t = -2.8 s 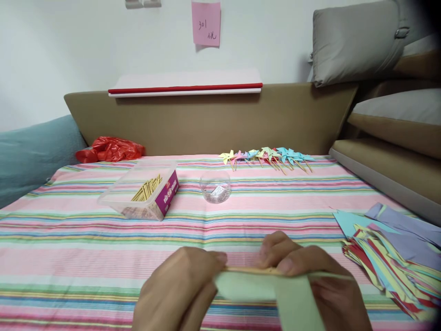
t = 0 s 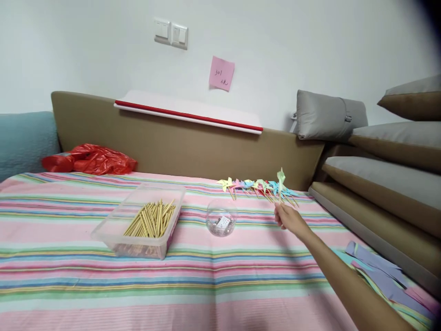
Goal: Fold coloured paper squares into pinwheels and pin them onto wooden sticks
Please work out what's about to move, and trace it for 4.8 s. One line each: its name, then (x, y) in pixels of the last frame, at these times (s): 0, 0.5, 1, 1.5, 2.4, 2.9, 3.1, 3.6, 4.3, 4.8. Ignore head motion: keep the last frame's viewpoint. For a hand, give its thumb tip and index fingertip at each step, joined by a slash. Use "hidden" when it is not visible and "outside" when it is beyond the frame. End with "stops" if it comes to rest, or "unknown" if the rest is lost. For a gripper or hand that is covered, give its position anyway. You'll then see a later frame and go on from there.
light green paper pinwheel on a stick: (281, 181) (244, 184) (251, 184) stops
purple pinwheel paper: hidden hidden hidden (393, 267) (417, 257) (320, 274) (271, 292) (273, 306) (242, 274) (252, 278)
right hand: (270, 206)/(270, 211) (248, 193)/(251, 191) (348, 236)/(351, 238) (389, 289)/(380, 278) outside/(429, 262) (348, 266)/(326, 264) (289, 275)/(271, 272) (278, 279)/(271, 250) (263, 311)/(252, 305) (263, 295)/(256, 293)

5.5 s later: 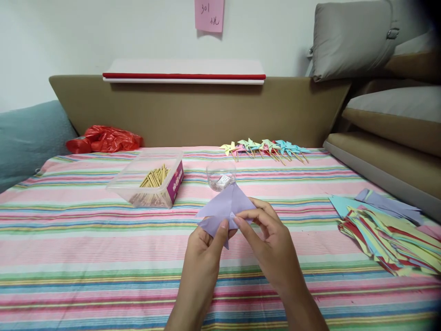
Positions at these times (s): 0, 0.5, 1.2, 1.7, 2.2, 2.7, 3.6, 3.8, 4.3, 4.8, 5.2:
purple pinwheel paper: (227, 211) (228, 213) (232, 224) (232, 234) (242, 214) (238, 216) (218, 208) (219, 208) (223, 209) (230, 211) (231, 211)
left hand: (231, 218)/(236, 213) (234, 220)/(240, 217) (233, 228)/(218, 198) (231, 232)/(221, 206) (239, 217)/(238, 219) (238, 215)/(232, 229) (217, 207)/(218, 215) (218, 209)/(217, 216) (226, 212)/(223, 223) (232, 216)/(228, 227) (233, 217)/(229, 228)
right hand: (238, 218)/(235, 220) (236, 219)/(236, 222) (246, 219)/(234, 211) (233, 227)/(227, 227) (243, 216)/(239, 211) (240, 215)/(236, 212) (242, 232)/(230, 230) (238, 231)/(231, 235) (238, 221)/(235, 224) (238, 221)/(238, 224) (238, 220)/(239, 224)

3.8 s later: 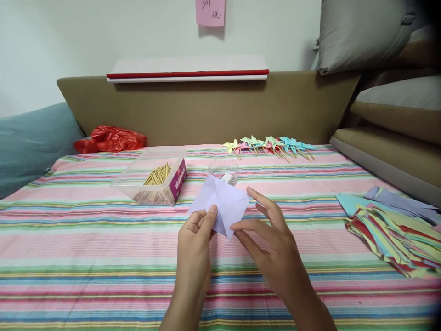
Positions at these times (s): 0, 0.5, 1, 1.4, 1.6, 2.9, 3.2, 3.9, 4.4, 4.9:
purple pinwheel paper: (220, 205) (224, 207) (231, 208) (232, 209) (232, 209) (235, 211) (241, 218) (250, 209) (240, 208) (224, 209)
left hand: (219, 206)/(218, 213) (227, 209)/(224, 220) (233, 213)/(229, 224) (233, 214)/(230, 225) (234, 214)/(232, 226) (236, 216)/(229, 234) (238, 221)/(232, 227) (234, 216)/(227, 204) (235, 211)/(238, 214) (218, 204)/(220, 208)
right hand: (239, 229)/(231, 232) (239, 219)/(236, 222) (239, 218)/(239, 222) (239, 217)/(240, 221) (239, 217)/(240, 222) (254, 207)/(256, 195) (247, 222)/(238, 215) (251, 212)/(244, 209) (237, 212)/(234, 206) (250, 229)/(241, 221)

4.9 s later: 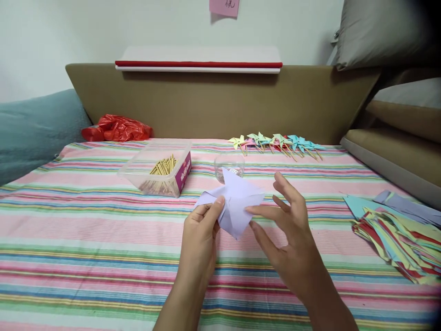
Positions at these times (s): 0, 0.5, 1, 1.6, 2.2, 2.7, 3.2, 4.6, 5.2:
purple pinwheel paper: (232, 201) (235, 203) (240, 205) (241, 205) (241, 205) (241, 204) (244, 209) (259, 199) (242, 203)
left hand: (226, 196)/(227, 201) (233, 200)/(233, 207) (240, 204)/(242, 210) (242, 205)/(243, 214) (242, 206)/(242, 215) (243, 206)/(242, 217) (244, 209)/(236, 228) (247, 210)/(246, 203) (239, 201)/(237, 210)
right hand: (257, 223)/(249, 214) (247, 227)/(244, 230) (250, 214)/(251, 220) (248, 214)/(252, 223) (247, 213)/(252, 222) (247, 212)/(250, 222) (251, 213)/(260, 192) (260, 200)/(255, 199) (251, 200)/(243, 200)

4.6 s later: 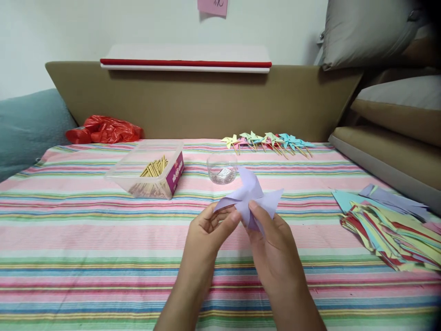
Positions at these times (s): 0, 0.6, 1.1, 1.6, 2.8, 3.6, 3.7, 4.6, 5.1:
purple pinwheel paper: (249, 199) (233, 203) (215, 204) (224, 206) (229, 207) (233, 212) (233, 212) (227, 220) (228, 217)
left hand: (238, 210)/(237, 203) (229, 201)/(229, 210) (212, 196)/(214, 200) (227, 205)/(220, 223) (232, 207)/(224, 224) (234, 212)/(227, 226) (235, 212)/(225, 223) (227, 221)/(225, 233) (234, 220)/(232, 244)
right hand: (249, 199)/(245, 199) (241, 200)/(234, 200) (232, 226)/(225, 226) (236, 215)/(233, 216) (238, 213)/(239, 218) (237, 212)/(233, 212) (237, 213)/(232, 211) (229, 219)/(225, 222) (232, 215)/(229, 222)

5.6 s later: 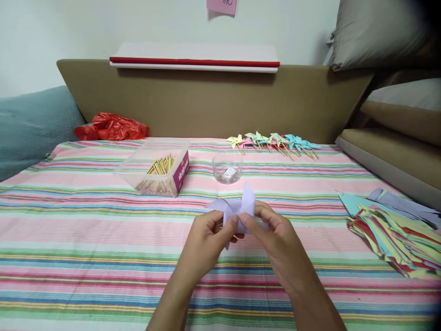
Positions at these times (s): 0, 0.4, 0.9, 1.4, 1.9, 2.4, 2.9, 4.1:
purple pinwheel paper: (237, 212) (223, 208) (198, 202) (158, 193) (165, 193) stops
left hand: (241, 215)/(240, 236) (222, 206)/(223, 226) (197, 200)/(197, 221) (162, 194)/(156, 217) (164, 193)/(173, 211) (164, 194)/(174, 213) (164, 195)/(175, 210) (166, 192)/(174, 206)
right hand: (244, 210)/(239, 220) (279, 193)/(255, 200) (253, 184)/(246, 185) (218, 166)/(220, 163) (220, 169)/(223, 166) (219, 168)/(222, 165) (218, 164)/(220, 161) (236, 175)/(239, 174)

